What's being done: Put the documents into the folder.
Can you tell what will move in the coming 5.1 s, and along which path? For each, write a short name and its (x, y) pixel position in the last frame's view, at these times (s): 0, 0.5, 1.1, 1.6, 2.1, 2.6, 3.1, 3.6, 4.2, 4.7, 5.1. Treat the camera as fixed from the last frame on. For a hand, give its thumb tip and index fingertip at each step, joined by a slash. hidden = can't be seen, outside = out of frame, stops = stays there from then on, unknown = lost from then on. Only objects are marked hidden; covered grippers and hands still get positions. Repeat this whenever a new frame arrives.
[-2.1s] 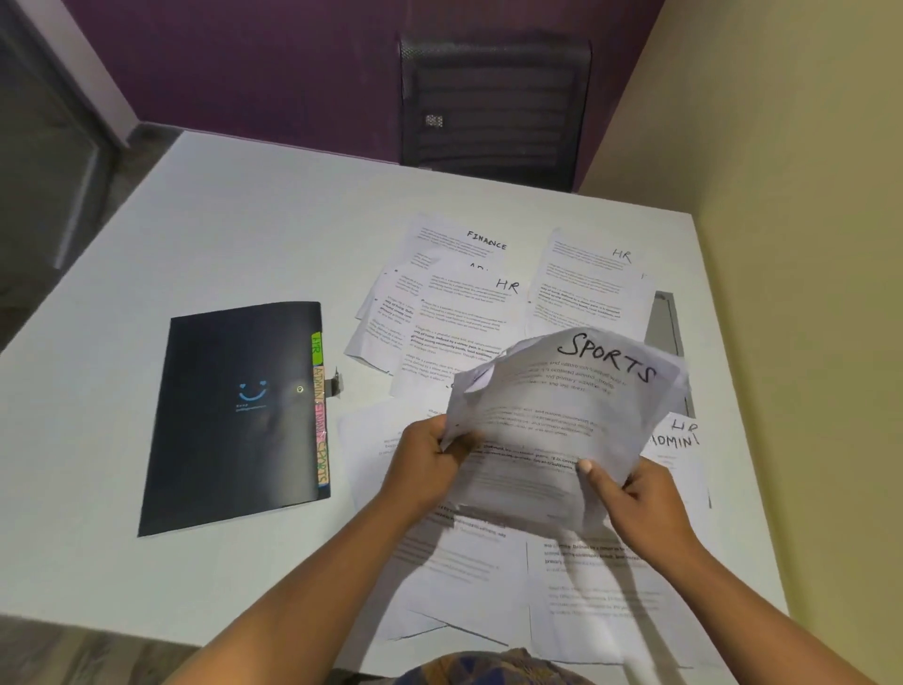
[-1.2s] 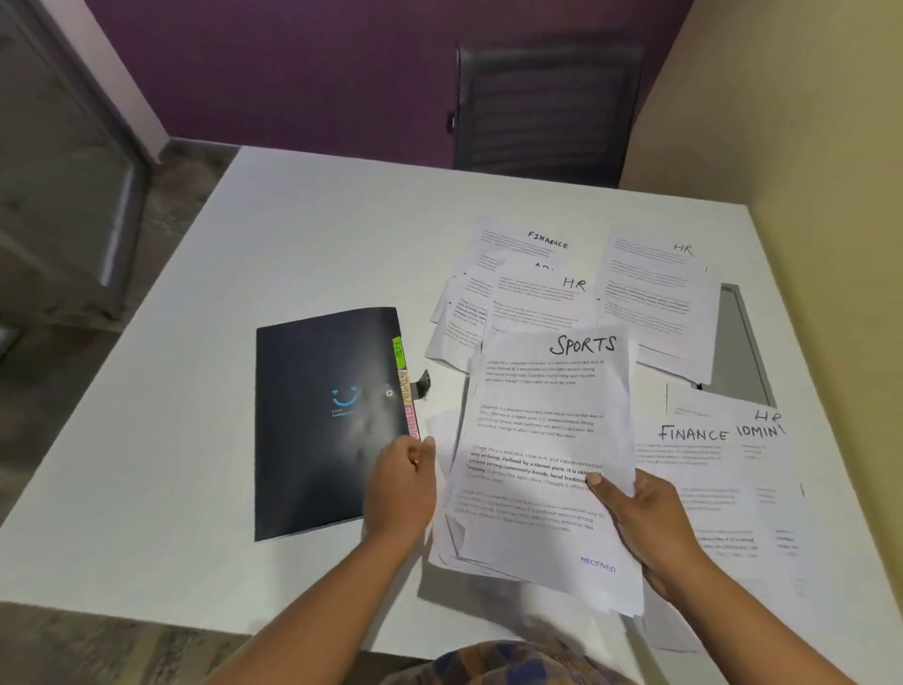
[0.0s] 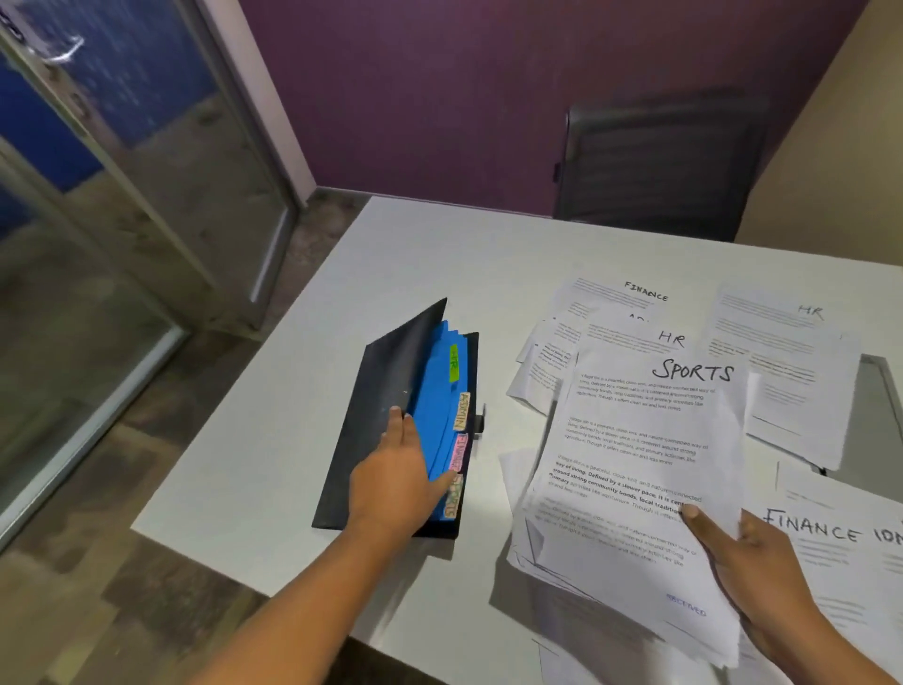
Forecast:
paper stack labeled SPORTS: (638, 487) (665, 505) (646, 462) (631, 430) (602, 407) (600, 401) (612, 404) (632, 406) (684, 408) (702, 429) (623, 407)
black expanding folder with smiley: (402, 421) (381, 446) (404, 437) (434, 431) (458, 427) (473, 416) (479, 419) (483, 418) (482, 399) (499, 391) (497, 393)
left hand: (451, 464)/(403, 407) (414, 522)/(439, 455) (397, 504)/(413, 465) (411, 517)/(405, 467) (437, 522)/(474, 433) (476, 523)/(482, 444) (485, 525)/(487, 435) (479, 503)/(488, 426) (495, 489)/(496, 411) (523, 470)/(515, 401) (538, 466)/(531, 407)
right hand: (686, 506)/(682, 502) (711, 521)/(707, 517) (698, 476)/(685, 469) (687, 452)/(674, 445) (674, 420)/(685, 462) (683, 386)/(703, 421) (677, 345)/(703, 369) (672, 325)/(698, 322) (704, 320)/(751, 332) (742, 343)/(782, 358) (687, 352)/(707, 373)

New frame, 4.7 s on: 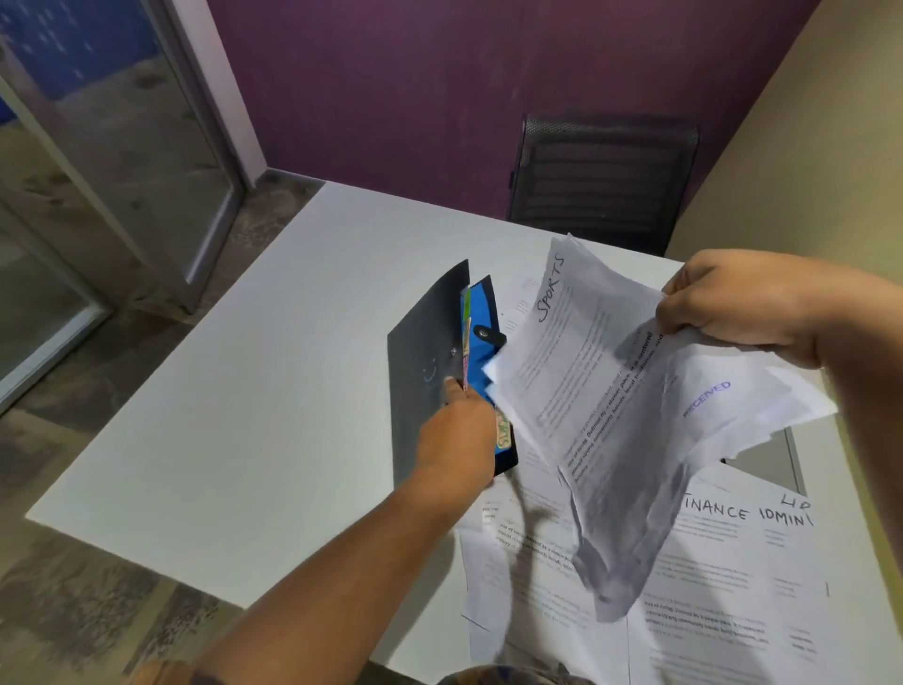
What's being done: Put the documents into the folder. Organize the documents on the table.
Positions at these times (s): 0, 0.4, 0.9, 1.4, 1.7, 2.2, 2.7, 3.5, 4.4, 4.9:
paper stack labeled SPORTS: (621, 403) (556, 384) (535, 353) (510, 356) (479, 370) (458, 357) (457, 368) hidden hidden hidden
black expanding folder with smiley: (444, 374) (442, 376) (449, 385) (442, 379) (426, 373) (440, 381) (440, 378) (370, 396) (358, 388) (358, 388)
sheet labeled FINANCE: (550, 586) (550, 586) (550, 586) (550, 586) (550, 586) (550, 586) (550, 586) (550, 586) (550, 586) (810, 605)
sheet labeled FINANCE: (698, 590) (698, 590) (698, 590) (698, 590) (698, 590) (698, 590) (698, 590) (698, 590) (698, 590) outside
left hand: (463, 449)/(460, 384) (477, 445)/(475, 391) (488, 460)/(475, 394) (452, 439)/(459, 387) (432, 441)/(425, 387) (448, 458)/(431, 397) (443, 456)/(432, 393) (404, 485)/(432, 427) (440, 494)/(416, 454) (539, 539)/(504, 533)
right hand: (658, 328)/(687, 339) (613, 336)/(628, 353) (587, 349)/(585, 372) (549, 343)/(552, 372) (531, 378)/(535, 376) (462, 379)/(471, 378) (463, 410)/(476, 406) (598, 570)/(602, 561) (679, 637)/(689, 599) (754, 655)/(786, 641)

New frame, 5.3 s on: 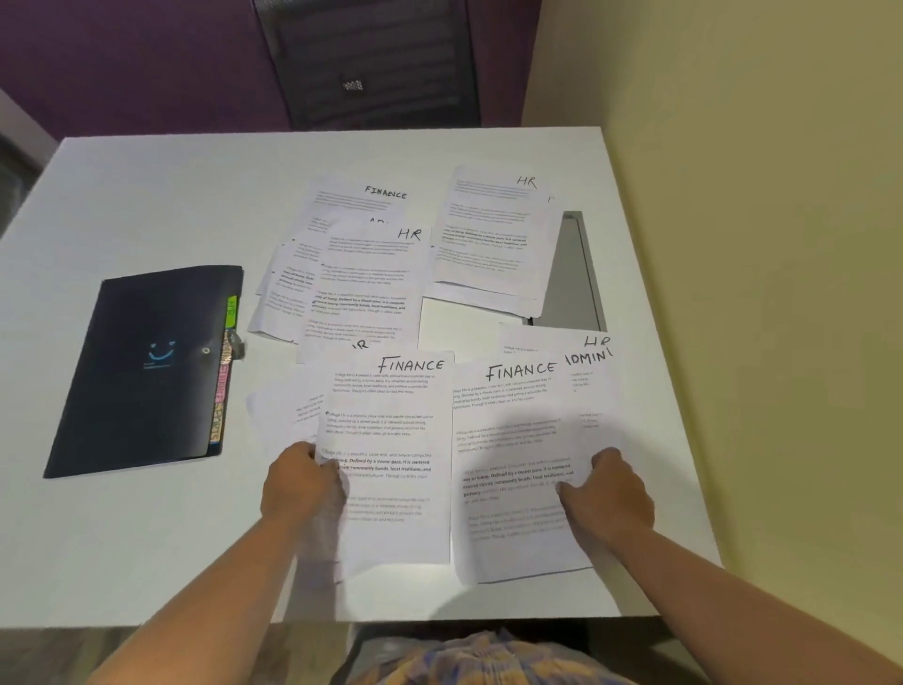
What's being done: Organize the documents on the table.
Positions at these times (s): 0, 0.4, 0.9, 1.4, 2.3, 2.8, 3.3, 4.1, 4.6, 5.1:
sheet labeled FINANCE: (388, 455) (374, 438) (361, 413) (368, 289) hidden hidden hidden hidden hidden hidden
sheet labeled FINANCE: (519, 463) (620, 436) (616, 313) (253, 400) (53, 251) (242, 220) (212, 31) (249, 72) (117, 28) outside
sheet labeled FINANCE in bold: (353, 205) (353, 205) (353, 205) (353, 205) (353, 205) (353, 205) (353, 205) (325, 221) (287, 191) (242, 165)
left hand: (332, 466)/(327, 471) (300, 475)/(323, 476) (293, 459)/(308, 452) (309, 419)/(331, 429) (326, 347)/(315, 320) (323, 277)/(324, 271) (293, 251)/(265, 245) (290, 238)/(277, 245) (191, 137)/(208, 145) (101, 160)/(131, 167)
right hand: (558, 482)/(594, 462) (590, 458)/(584, 465) (603, 405)/(586, 398) (454, 426)/(443, 424) (432, 378)/(424, 364) (446, 336)/(433, 335) (477, 328)/(465, 324) (467, 336)/(465, 337) (463, 345)/(448, 346) (470, 380)/(462, 391)

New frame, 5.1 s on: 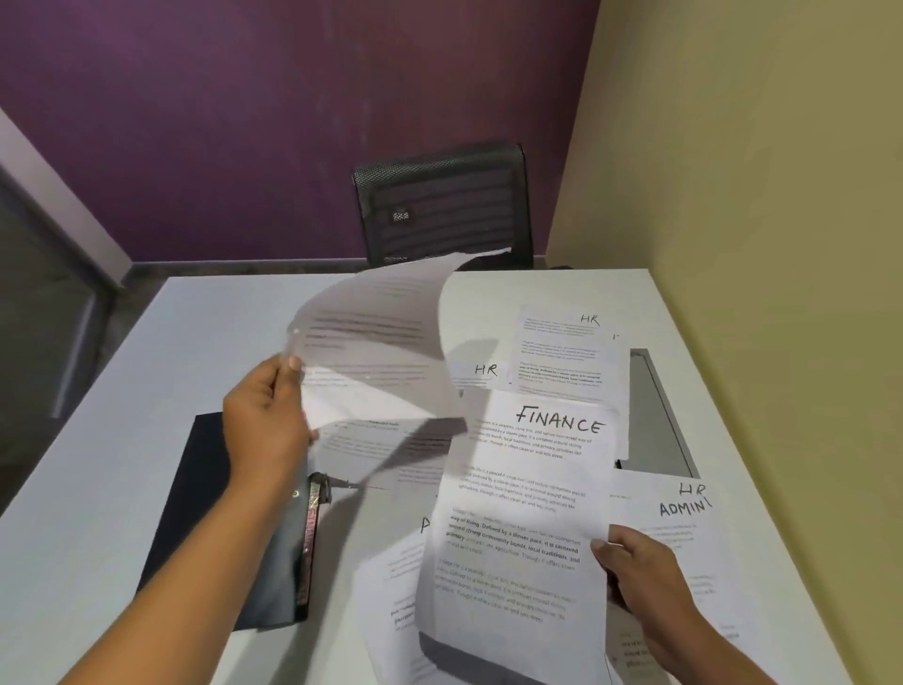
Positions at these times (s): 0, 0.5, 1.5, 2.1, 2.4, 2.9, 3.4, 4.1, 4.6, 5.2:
sheet labeled FINANCE: (522, 534) (608, 430) hidden hidden hidden hidden hidden hidden hidden hidden
sheet labeled FINANCE in bold: (381, 339) (511, 515) (510, 514) (521, 542) (531, 516) (537, 459) (523, 448) (520, 437) (499, 433) (488, 436)
left hand: (289, 355)/(313, 360) (444, 529)/(431, 567) (445, 529)/(452, 512) (471, 538)/(451, 504) (471, 519)/(473, 493) (480, 470)/(484, 445) (489, 452)/(483, 434) (482, 446)/(483, 439) (466, 438)/(463, 432) (460, 440)/(456, 435)
right hand: (593, 548)/(585, 561) (590, 539)/(578, 533) (585, 521)/(583, 496) (661, 502)/(575, 484) (575, 507)/(580, 498) (571, 466)/(582, 444) (557, 473)/(563, 448) (555, 444)/(549, 442) (604, 405)/(622, 433) (595, 437)/(612, 430)

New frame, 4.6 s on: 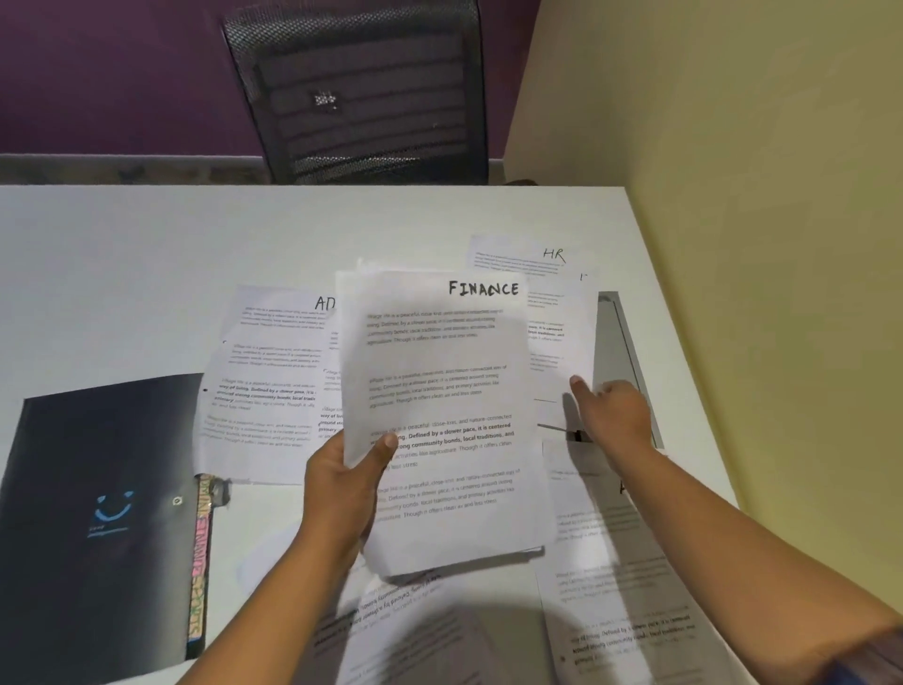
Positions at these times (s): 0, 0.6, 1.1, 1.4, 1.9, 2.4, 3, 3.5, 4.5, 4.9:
sheet labeled FINANCE in bold: (440, 417) (427, 419) (429, 422) (430, 425) (432, 431) (430, 424) (422, 492) (531, 397) (544, 436) hidden
hole-punched sheet labeled FINANCE: hidden hidden (582, 294) (571, 340) (578, 352) (592, 330) (631, 433) (522, 619) (556, 637) (543, 678)
left hand: (395, 437)/(393, 426) (387, 437)/(383, 427) (385, 439)/(385, 428) (389, 442)/(386, 433) (390, 447)/(388, 435) (389, 445)/(388, 434) (404, 506)/(389, 480) (380, 537)/(407, 527) (443, 603)/(445, 551) (469, 627)/(469, 594)
right hand: (569, 375)/(587, 405) (555, 407)/(575, 398) (558, 386)/(575, 385) (585, 352)/(589, 386) (576, 397)/(587, 379) (630, 337)/(617, 338) (743, 492)/(739, 489) (609, 595)/(589, 579) (623, 619)/(602, 581) (605, 619)/(586, 597)

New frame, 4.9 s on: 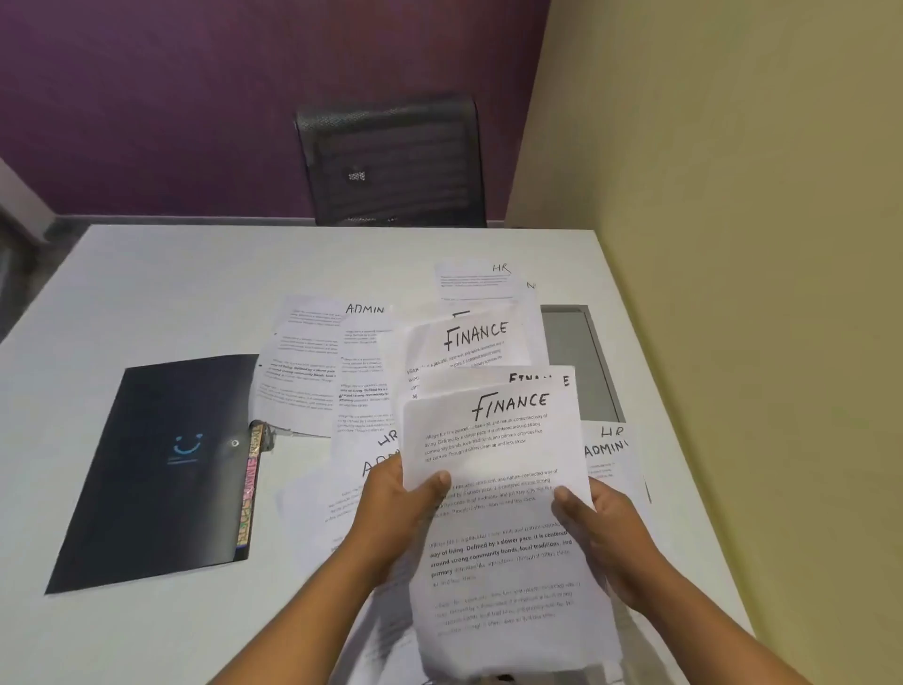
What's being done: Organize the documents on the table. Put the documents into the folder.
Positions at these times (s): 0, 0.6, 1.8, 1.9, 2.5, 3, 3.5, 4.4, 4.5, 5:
black expanding folder with smiley: (167, 466) (167, 466) (167, 466) (167, 466) (167, 466) (167, 466) (167, 466) (148, 463) (141, 461) (111, 457)
hole-punched sheet labeled FINANCE: (505, 523) (512, 478) (495, 471) (488, 476) (416, 471) (379, 547) (362, 473) (402, 513) (404, 512) (376, 486)
left hand: (452, 476)/(454, 460) (462, 454)/(452, 423) (447, 482)/(440, 460) (446, 488)/(440, 471) (369, 515)/(370, 497) (331, 561)/(326, 553) (299, 516)/(308, 492) (189, 540)/(163, 486) (163, 530)/(170, 467) (117, 528)/(45, 495)
right hand: (551, 486)/(542, 484) (545, 457)/(557, 429) (532, 479)/(532, 459) (527, 484)/(527, 459) (503, 472)/(483, 465) (426, 566)/(412, 547) (413, 512)/(408, 506) (440, 517)/(442, 511) (442, 515)/(443, 510) (417, 489)/(415, 481)

